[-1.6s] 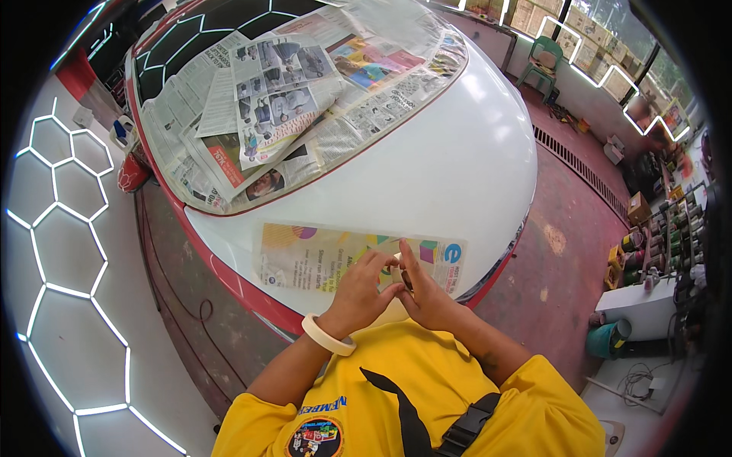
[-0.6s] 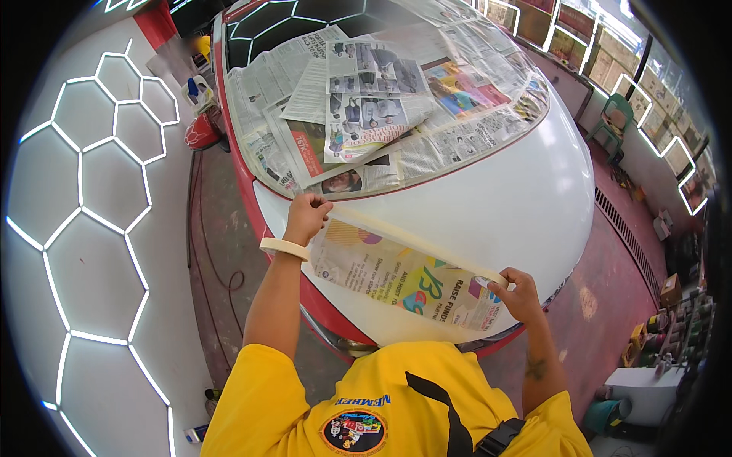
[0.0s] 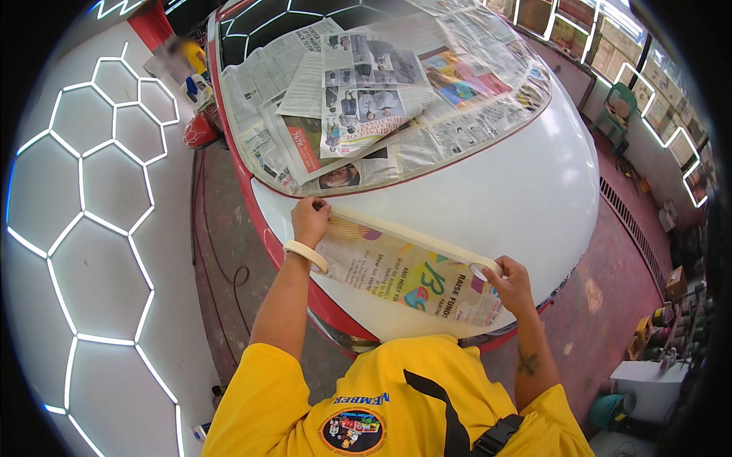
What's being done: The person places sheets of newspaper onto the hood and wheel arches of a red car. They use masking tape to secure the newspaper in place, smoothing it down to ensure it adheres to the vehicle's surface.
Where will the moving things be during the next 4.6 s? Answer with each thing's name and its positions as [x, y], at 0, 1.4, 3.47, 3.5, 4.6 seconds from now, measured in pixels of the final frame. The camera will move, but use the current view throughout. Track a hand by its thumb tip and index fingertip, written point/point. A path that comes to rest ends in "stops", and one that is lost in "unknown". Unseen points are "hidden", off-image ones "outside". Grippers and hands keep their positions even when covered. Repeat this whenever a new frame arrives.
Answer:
masking tape roll: [485, 271] hidden hidden hidden [499, 418]
left hand: [327, 206]/[324, 207] [361, 238]/[339, 205] [482, 302]/[484, 266] [489, 306]/[493, 270] [321, 219]/[309, 204]
right hand: [485, 270]/[492, 272] [490, 277]/[477, 263] [522, 291]/[514, 285] [521, 291]/[514, 286] [502, 408]/[501, 407]

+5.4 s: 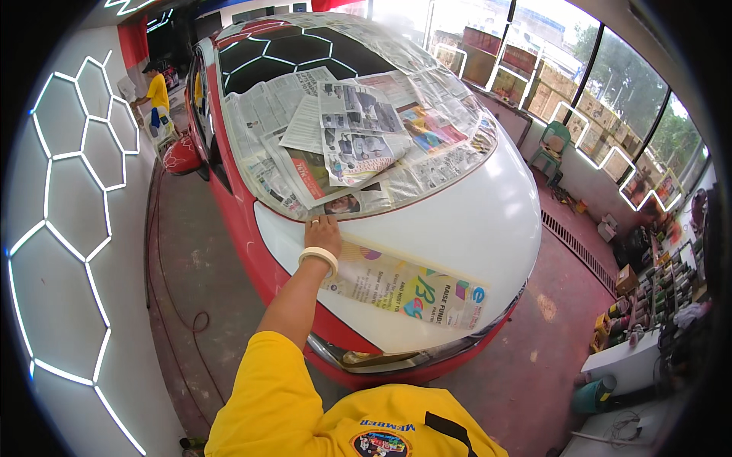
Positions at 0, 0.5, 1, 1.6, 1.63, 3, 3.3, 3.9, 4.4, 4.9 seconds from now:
folded colorful newspaper sheet: [400, 286] [400, 285] [402, 287] [401, 290] [405, 294] outside outside [170, 453] [130, 379] [128, 317]
masking tape roll: hidden hidden hidden hidden hidden outside outside [215, 421] [190, 327] [199, 318]
left hand: [332, 228]/[328, 223] [333, 228]/[329, 224] [333, 228]/[328, 223] [347, 243]/[348, 238] [350, 253]/[352, 248] outside outside outside/[127, 455] [79, 375]/[78, 376] [93, 288]/[91, 284]
right hand: [479, 438]/[481, 437] [460, 456]/[463, 456] [463, 444]/[467, 441] outside outside outside outside [209, 446]/[209, 440] [179, 356]/[182, 353] [181, 334]/[186, 332]

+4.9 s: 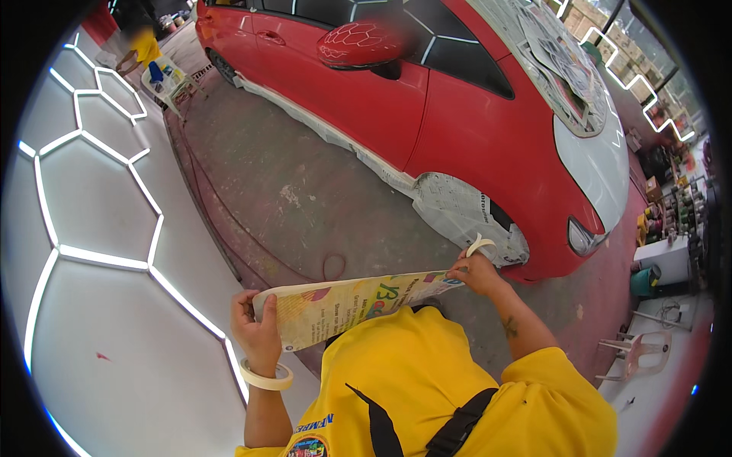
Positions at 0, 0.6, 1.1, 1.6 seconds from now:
folded colorful newspaper sheet: [357, 303] [398, 286] [466, 311] [463, 273]
masking tape roll: [479, 248] [498, 318] [509, 293] [495, 266]
left hand: [271, 298]/[257, 294] [389, 269]/[396, 263] [475, 293]/[480, 289] [464, 265]/[468, 261]
right hand: [450, 280]/[451, 275] [477, 321]/[475, 312] [468, 302]/[476, 290] [462, 277]/[464, 269]

